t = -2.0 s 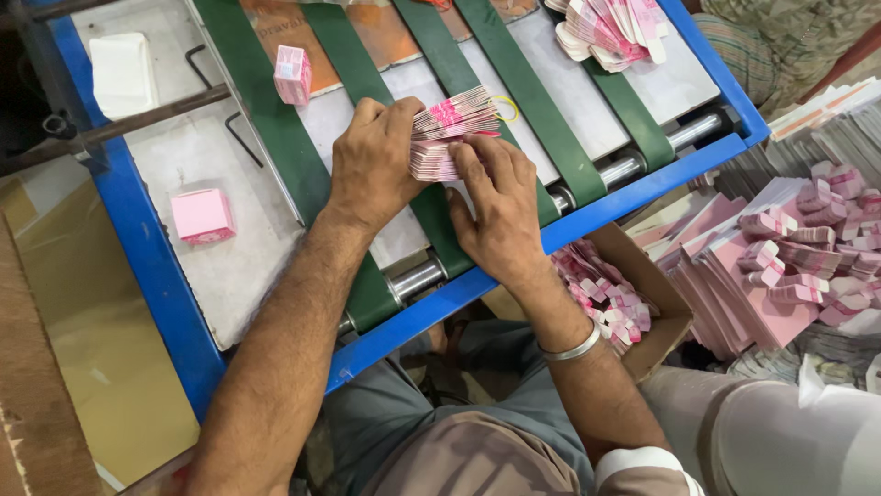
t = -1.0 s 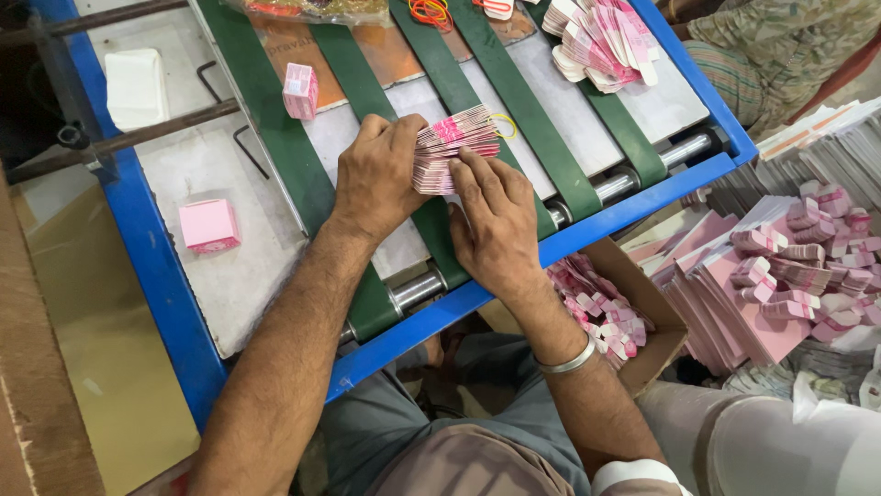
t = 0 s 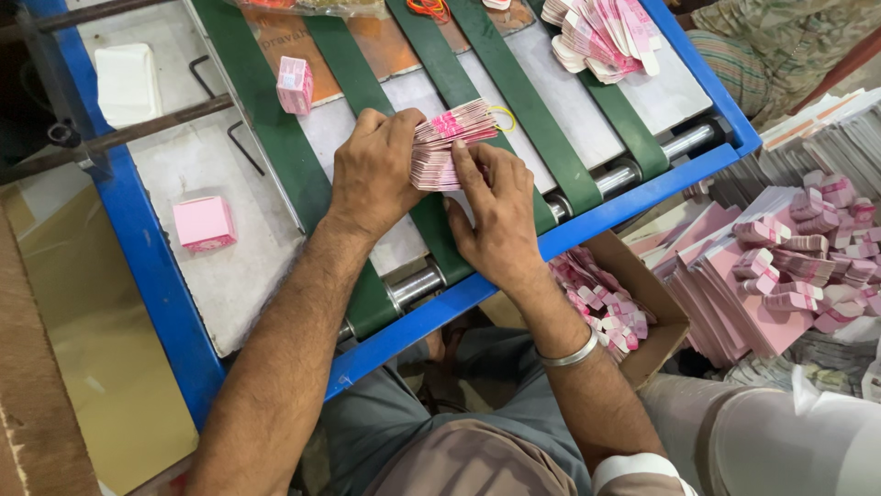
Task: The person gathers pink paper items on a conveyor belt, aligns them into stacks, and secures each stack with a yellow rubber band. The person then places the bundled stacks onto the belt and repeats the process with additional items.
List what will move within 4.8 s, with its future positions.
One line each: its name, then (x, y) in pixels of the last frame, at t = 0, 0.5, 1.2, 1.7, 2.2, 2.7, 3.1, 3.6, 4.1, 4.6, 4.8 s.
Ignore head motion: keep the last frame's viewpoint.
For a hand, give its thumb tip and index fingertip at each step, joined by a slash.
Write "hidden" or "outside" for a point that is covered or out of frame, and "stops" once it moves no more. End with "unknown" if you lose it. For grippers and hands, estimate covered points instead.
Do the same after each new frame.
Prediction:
right hand: (454, 206)/(456, 142) (453, 205)/(454, 147) (456, 200)/(453, 145) (450, 201)/(462, 124) (453, 197)/(460, 131) stops

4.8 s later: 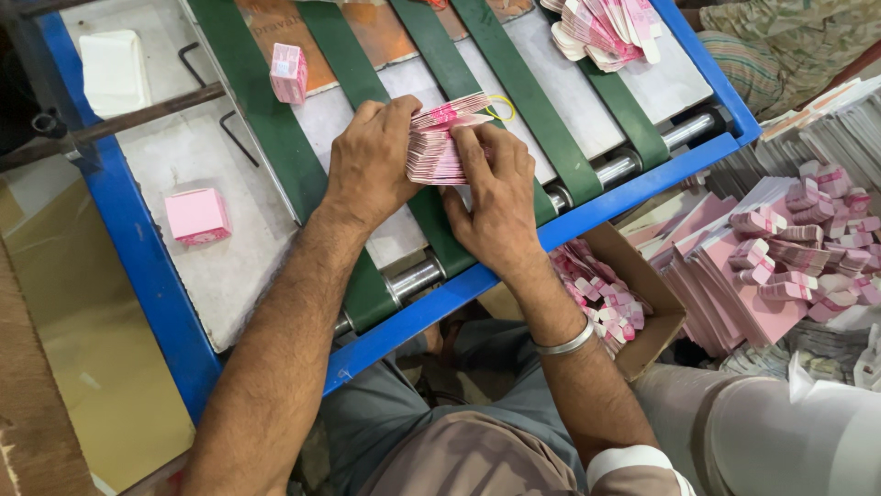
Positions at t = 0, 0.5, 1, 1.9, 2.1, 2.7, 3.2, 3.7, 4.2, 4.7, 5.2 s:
right hand: (451, 191)/(455, 126) (451, 195)/(453, 125) (451, 194)/(454, 126) (450, 192)/(452, 121) (453, 191)/(454, 124) (454, 191)/(453, 123) (453, 190)/(453, 122) (448, 183)/(454, 108) (448, 182)/(451, 110) (451, 175)/(456, 113) (474, 170)/(485, 96)

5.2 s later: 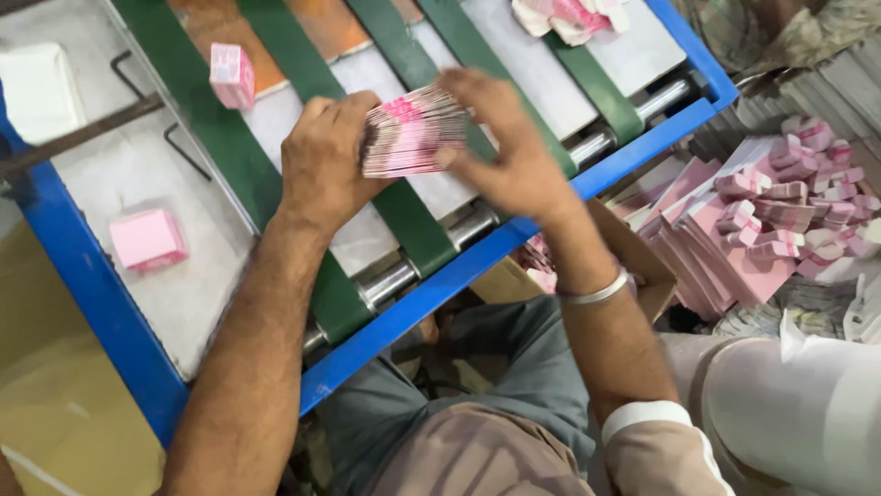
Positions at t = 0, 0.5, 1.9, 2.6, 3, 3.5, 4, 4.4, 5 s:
stack of pink folded cartons: (413, 132) (401, 119) (403, 128) (411, 133) (420, 140) (429, 135) (397, 132) (412, 133) (410, 141)
single pink folded carton: hidden hidden outside outside (415, 83) (418, 93) hidden hidden hidden
left hand: (400, 158)/(376, 103) (414, 167)/(373, 109) (413, 170)/(371, 111) (412, 181)/(378, 114) (417, 186)/(387, 104) (422, 183)/(391, 106) (412, 196)/(351, 105) (428, 211)/(312, 68) (404, 203)/(313, 74)
right hand: (445, 165)/(450, 85) outside (607, 8)/(610, 12) outside (463, 91)/(441, 74) (450, 87)/(433, 83) (447, 102)/(428, 65) (480, 116)/(455, 66) (461, 166)/(448, 84)

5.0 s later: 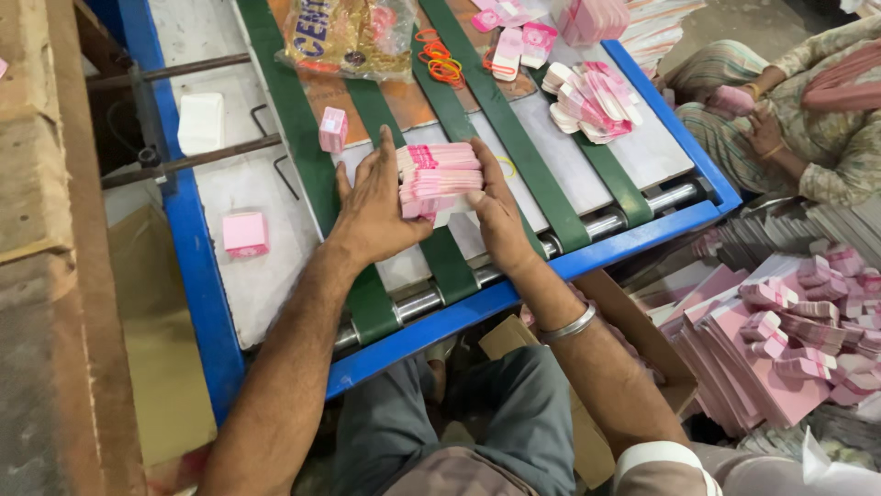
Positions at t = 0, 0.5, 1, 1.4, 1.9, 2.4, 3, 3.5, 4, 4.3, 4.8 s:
stack of pink folded cartons: (439, 179) (437, 178) (438, 179) (438, 179) (438, 182) (425, 186) (426, 181) (431, 185) (439, 181) (425, 187) (405, 189)
left hand: (430, 229)/(377, 128) (428, 224)/(379, 138) (424, 229)/(383, 145) (431, 230)/(387, 148) (436, 230)/(400, 167) (444, 243)/(391, 141) (445, 231)/(404, 166) (437, 231)/(410, 136) (433, 177)/(427, 142) (442, 178)/(421, 159) (408, 154)/(405, 144)
right hand: (473, 196)/(472, 141) (454, 207)/(473, 145) (447, 205)/(476, 142) (445, 212)/(475, 147) (443, 215)/(458, 139) (422, 221)/(428, 149) (429, 216)/(436, 162) (434, 217)/(445, 162) (434, 207)/(452, 167) (425, 207)/(453, 173) (414, 195)/(440, 166)

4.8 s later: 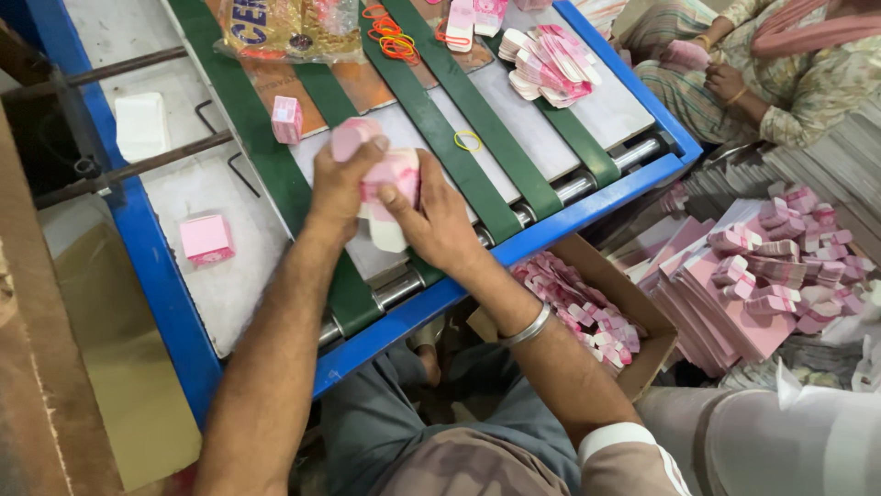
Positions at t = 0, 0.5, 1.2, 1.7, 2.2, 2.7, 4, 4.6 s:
stack of pink folded cartons: (380, 179) (368, 169) (392, 189) (412, 206) (396, 202) (422, 224) (413, 202) (390, 182)
yellow rubber band: (467, 141) (457, 146) (442, 154) (450, 161) (458, 169) (446, 173) (450, 166) (406, 196)
left hand: (380, 142)/(375, 132) (347, 120)/(351, 111) (374, 137)/(387, 127) (411, 160)/(414, 156) (393, 159)/(394, 152) (433, 184)/(437, 178) (425, 166)/(419, 156) (412, 150)/(384, 139)
right hand: (391, 185)/(415, 152) (475, 141)/(475, 143) (456, 150)/(453, 155) (448, 169)/(441, 179) (486, 147)/(458, 166) (445, 172)/(437, 181) (473, 167)/(473, 185) (419, 249)/(405, 214)

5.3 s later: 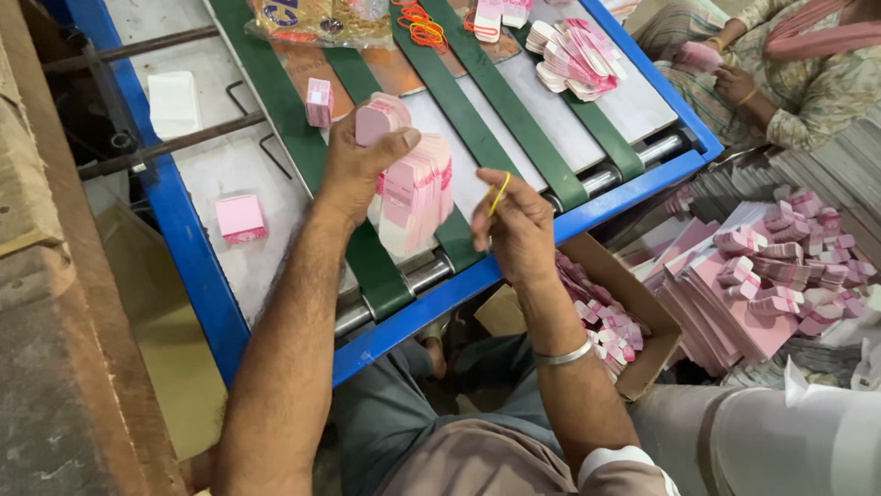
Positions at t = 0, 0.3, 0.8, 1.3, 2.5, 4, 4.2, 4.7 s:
stack of pink folded cartons: (406, 176) (400, 156) (414, 152) (423, 158) (443, 160) (463, 242) (462, 243) (426, 198)
yellow rubber band: (498, 194) (476, 226) (460, 226) (473, 229) (482, 206) (509, 211) (515, 209) (500, 179)
left hand: (410, 136)/(402, 125) (395, 111)/(384, 106) (366, 100)/(367, 96) (392, 106)/(392, 107) (451, 163)/(442, 131) (485, 225)/(503, 185) (488, 229)/(499, 197) (445, 171)/(437, 158)
right hand: (495, 199)/(479, 174) (444, 257)/(483, 178) (396, 240)/(505, 163) (404, 235)/(512, 152) (438, 202)/(474, 161) (504, 229)/(495, 237) (509, 217)/(490, 230) (560, 188)/(530, 207)

